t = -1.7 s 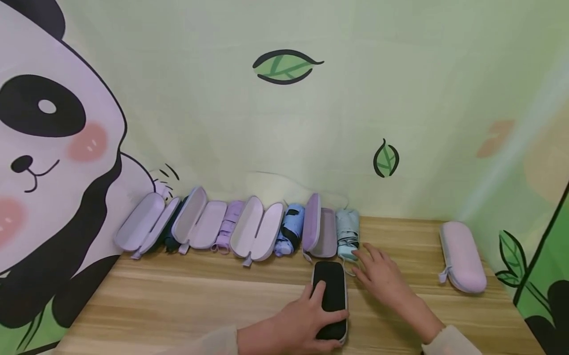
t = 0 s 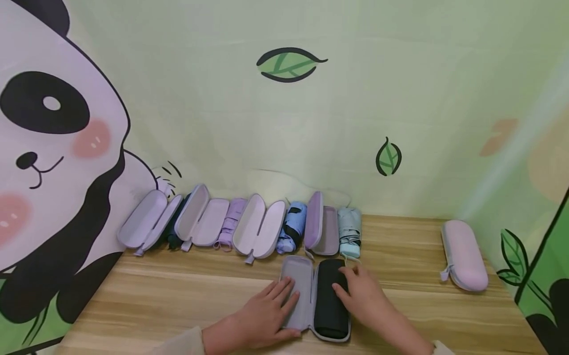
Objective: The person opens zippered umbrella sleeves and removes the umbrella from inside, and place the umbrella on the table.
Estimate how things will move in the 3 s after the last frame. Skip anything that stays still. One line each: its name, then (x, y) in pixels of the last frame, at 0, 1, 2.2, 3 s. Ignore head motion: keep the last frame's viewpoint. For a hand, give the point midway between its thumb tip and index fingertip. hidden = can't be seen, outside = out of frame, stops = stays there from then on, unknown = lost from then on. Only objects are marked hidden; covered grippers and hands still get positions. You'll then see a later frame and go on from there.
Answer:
black folded umbrella: (332, 299) (331, 299) (370, 289) (370, 307)
right hand: (329, 269) (319, 276) (353, 264) (354, 266)

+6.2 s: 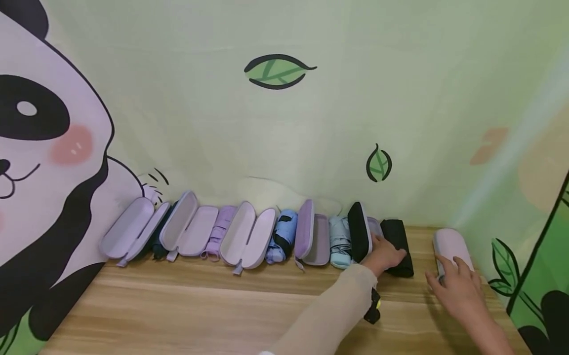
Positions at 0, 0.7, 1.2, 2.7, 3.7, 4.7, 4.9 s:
pale pink zippered case: (453, 256) (456, 265) (454, 263) (339, 327) (307, 327) (285, 311) (291, 306)
left hand: (379, 238) (442, 275) (456, 287) (306, 336) (296, 300) (291, 300) (291, 296)
right hand: (417, 256) (468, 257) (475, 254) (402, 251) (365, 258) (350, 271) (337, 278)

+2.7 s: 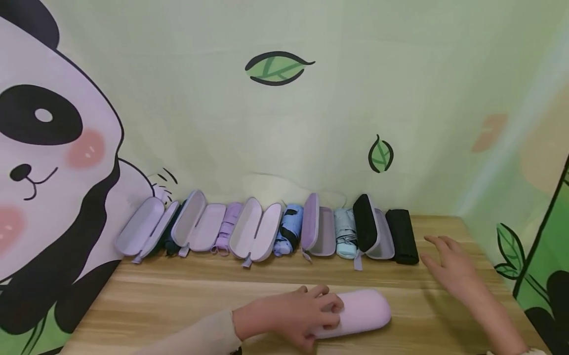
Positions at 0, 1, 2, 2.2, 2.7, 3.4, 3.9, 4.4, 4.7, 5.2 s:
pale pink zippered case: (347, 314) (316, 313) (294, 300) (300, 295) (306, 283) (303, 283) (304, 282) (305, 284) (304, 284) (307, 290)
left hand: (315, 323) (305, 290) (300, 291) (300, 286) (306, 273) (306, 279) (305, 279) (305, 279) (305, 280) (304, 287)
right hand: (407, 240) (370, 248) (357, 261) (343, 268) (327, 278) (325, 280) (327, 278) (325, 277) (326, 277) (335, 271)

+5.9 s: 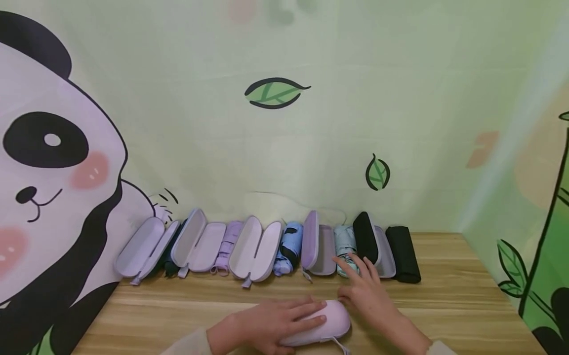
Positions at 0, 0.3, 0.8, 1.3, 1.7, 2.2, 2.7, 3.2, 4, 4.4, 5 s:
pale pink zippered case: (309, 324) (310, 325) (309, 318) (301, 322) (300, 322) (303, 322) (306, 321) (307, 320) (310, 323) (309, 322) (301, 313)
left hand: (306, 321) (306, 323) (293, 296) (303, 309) (304, 313) (305, 318) (307, 320) (306, 321) (309, 326) (307, 325) (294, 303)
right hand: (333, 289) (333, 291) (335, 326) (324, 338) (316, 341) (317, 324) (318, 302) (317, 287) (321, 273) (323, 276) (332, 314)

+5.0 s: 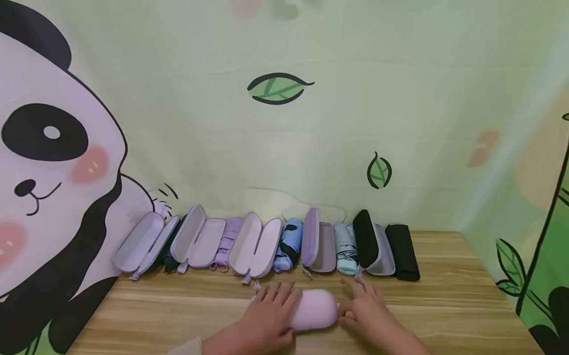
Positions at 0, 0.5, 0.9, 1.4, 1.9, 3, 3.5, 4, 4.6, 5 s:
pale pink zippered case: (300, 310) (298, 314) (300, 317) (308, 324) (308, 315) (309, 315) (314, 309) (313, 310) (314, 314) (325, 316)
left hand: (294, 299) (297, 303) (299, 308) (302, 308) (307, 306) (308, 314) (306, 305) (303, 299) (327, 331) (330, 341)
right hand: (332, 310) (334, 314) (332, 298) (327, 304) (321, 326) (322, 294) (337, 260) (340, 257) (340, 262) (343, 262)

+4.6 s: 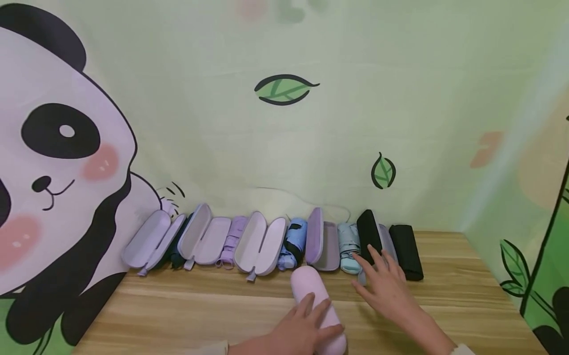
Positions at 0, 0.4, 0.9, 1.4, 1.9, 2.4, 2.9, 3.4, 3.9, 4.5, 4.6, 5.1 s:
pale pink zippered case: (318, 312) (329, 314) (328, 311) (330, 312) stops
cream folded umbrella: hidden hidden hidden (348, 311) (348, 311) (348, 311) (348, 311) (350, 311) (352, 311) (353, 312) (354, 312) (365, 304)
left hand: (331, 328) (334, 337) (333, 327) (327, 308) (314, 317) stops
right hand: (344, 260) (347, 261) (347, 263) (349, 263) (347, 266) (341, 271) (339, 273) (337, 277) (340, 287) (342, 288) (342, 286) (353, 275)

